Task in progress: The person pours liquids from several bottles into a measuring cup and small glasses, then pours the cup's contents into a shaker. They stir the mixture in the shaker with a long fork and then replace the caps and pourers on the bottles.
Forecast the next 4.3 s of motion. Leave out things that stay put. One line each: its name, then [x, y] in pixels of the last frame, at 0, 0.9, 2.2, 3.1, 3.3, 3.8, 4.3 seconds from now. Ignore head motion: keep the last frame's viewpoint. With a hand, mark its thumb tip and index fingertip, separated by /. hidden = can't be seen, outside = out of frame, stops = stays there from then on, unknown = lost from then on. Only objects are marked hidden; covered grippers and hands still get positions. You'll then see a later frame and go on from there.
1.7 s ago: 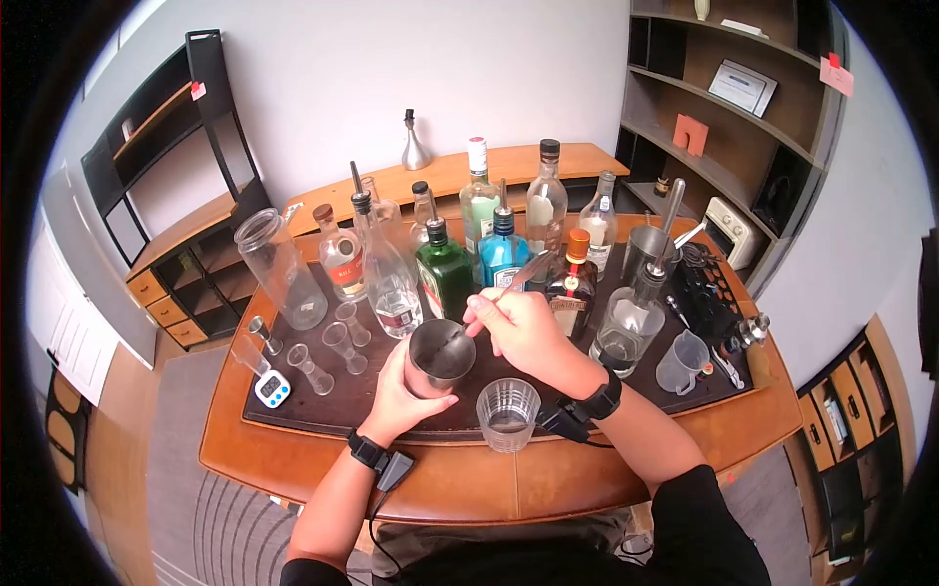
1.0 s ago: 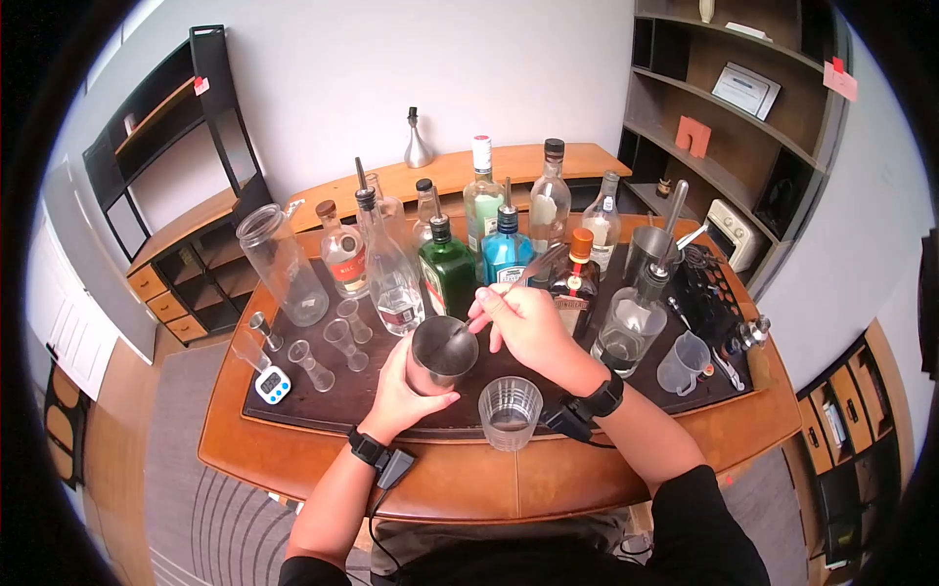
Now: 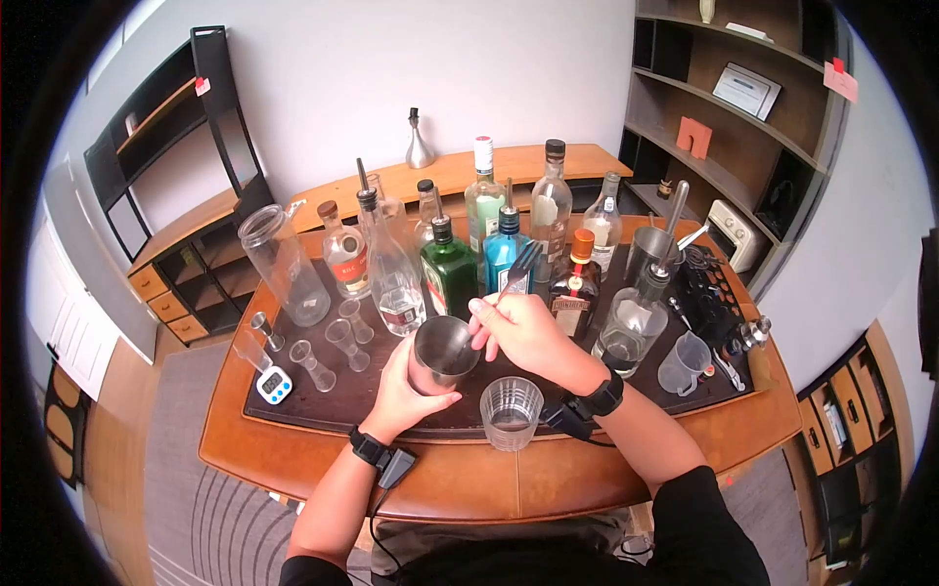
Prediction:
right hand: [474, 302]/[473, 330] [479, 298]/[478, 330] [477, 304]/[478, 327] [484, 301]/[482, 328] [491, 293]/[489, 317] [481, 301]/[480, 325] [487, 291]/[482, 320]

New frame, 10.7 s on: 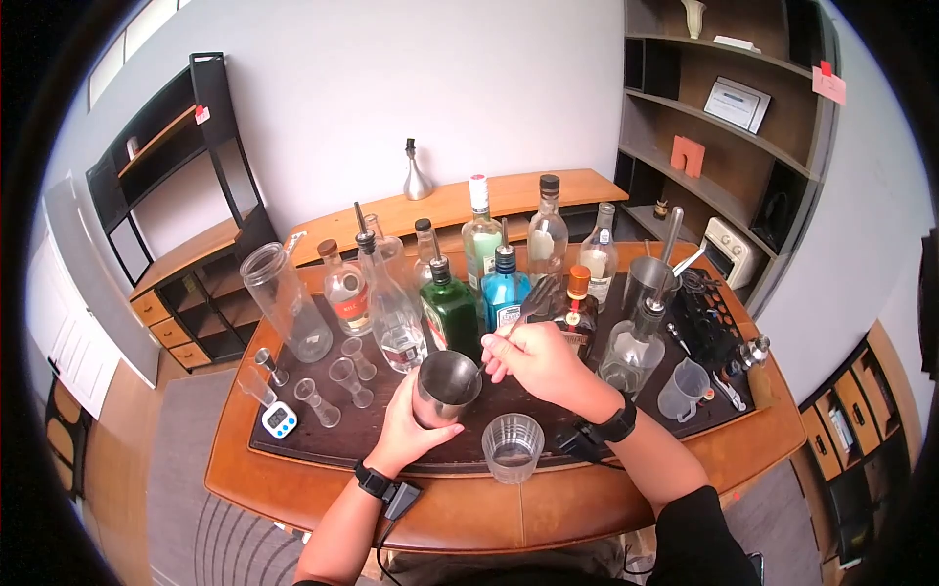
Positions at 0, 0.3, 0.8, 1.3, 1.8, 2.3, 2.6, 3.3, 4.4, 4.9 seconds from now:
long metal bar spoon with fork end: [497, 346] [499, 340] [499, 345] [498, 344] [500, 340] [498, 344] [499, 341] [497, 341] [550, 327] [549, 327]
right hand: [486, 338]/[485, 360] [493, 329]/[492, 347] [487, 337]/[485, 360] [488, 335]/[482, 360] [495, 326]/[488, 347] [487, 338]/[485, 355] [492, 331]/[486, 349] [490, 331]/[483, 351] [537, 321]/[526, 334] [543, 316]/[529, 332]

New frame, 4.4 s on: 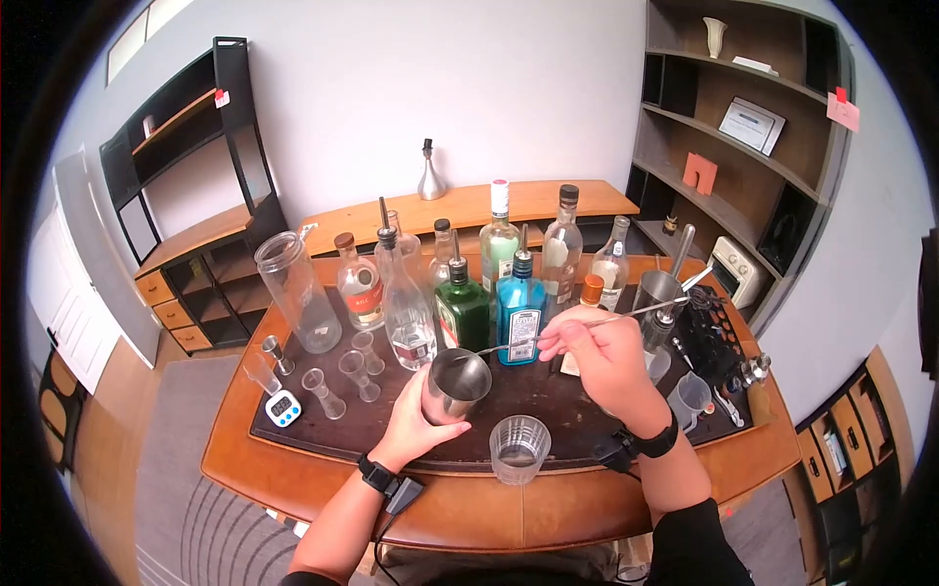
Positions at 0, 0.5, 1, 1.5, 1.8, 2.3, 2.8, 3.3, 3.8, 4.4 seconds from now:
long metal bar spoon with fork end: [569, 331] [569, 331] [578, 329] [580, 330] [590, 318] [586, 329] [586, 317] [586, 318] [581, 322] [583, 331]
right hand: [557, 324]/[545, 337] [563, 320]/[548, 335] [576, 320]/[563, 329] [589, 315]/[579, 326] [588, 312]/[578, 323] [585, 320]/[576, 332] [591, 308]/[581, 321] [591, 308]/[581, 321] [583, 314]/[573, 324] [580, 326]/[578, 334]

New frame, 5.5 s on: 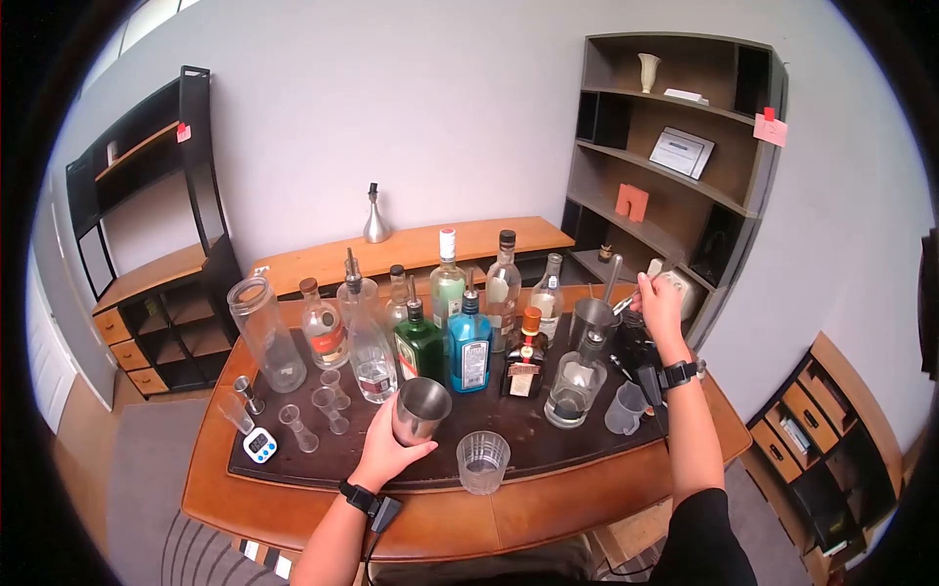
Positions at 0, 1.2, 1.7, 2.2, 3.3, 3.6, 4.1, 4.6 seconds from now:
long metal bar spoon with fork end: [631, 300] [616, 305] [610, 300] stops
left hand: [433, 446]/[406, 391] [435, 446]/[405, 391] [431, 444]/[399, 392] [424, 445]/[399, 401] [417, 439]/[426, 410] stops
right hand: [640, 275]/[638, 292] [636, 312]/[639, 310] [592, 450]/[596, 440] [551, 469]/[555, 461] stops

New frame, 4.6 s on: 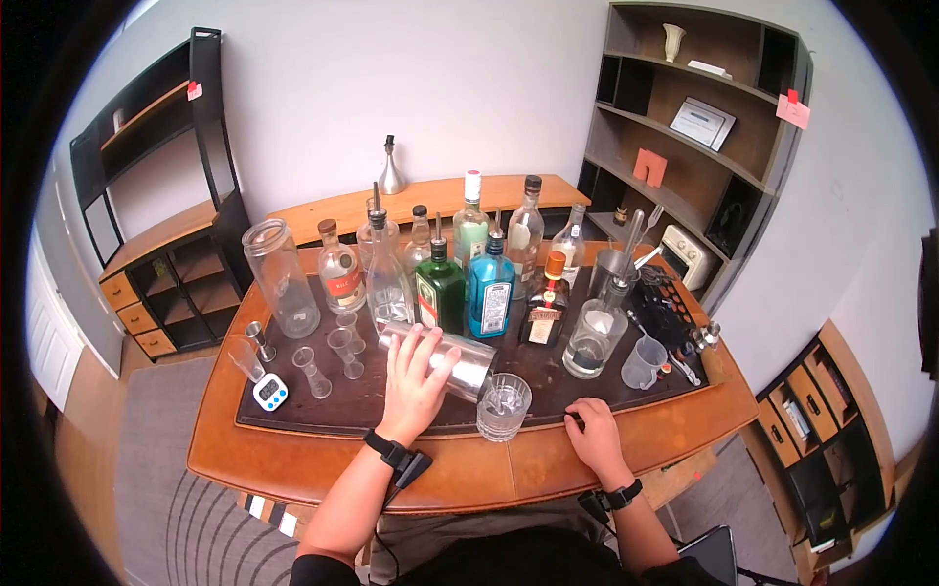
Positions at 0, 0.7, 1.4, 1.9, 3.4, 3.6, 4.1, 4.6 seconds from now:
steel cocktail shaker tin: [440, 359] [456, 358] [457, 357] [456, 357] [468, 404] [611, 371] [664, 292] [645, 311]
left hand: [436, 380]/[455, 351] [459, 381]/[484, 368] [457, 376]/[483, 367] [453, 375]/[479, 364] [445, 432]/[456, 362] [440, 383]/[449, 373] [436, 374]/[422, 389] [422, 369]/[417, 382]
right hand: [570, 418]/[572, 412] [571, 418]/[572, 411] [569, 418]/[572, 411] [550, 389]/[545, 386] [451, 453]/[484, 369] [579, 412]/[616, 352] [654, 297]/[679, 279] [641, 319]/[647, 295]

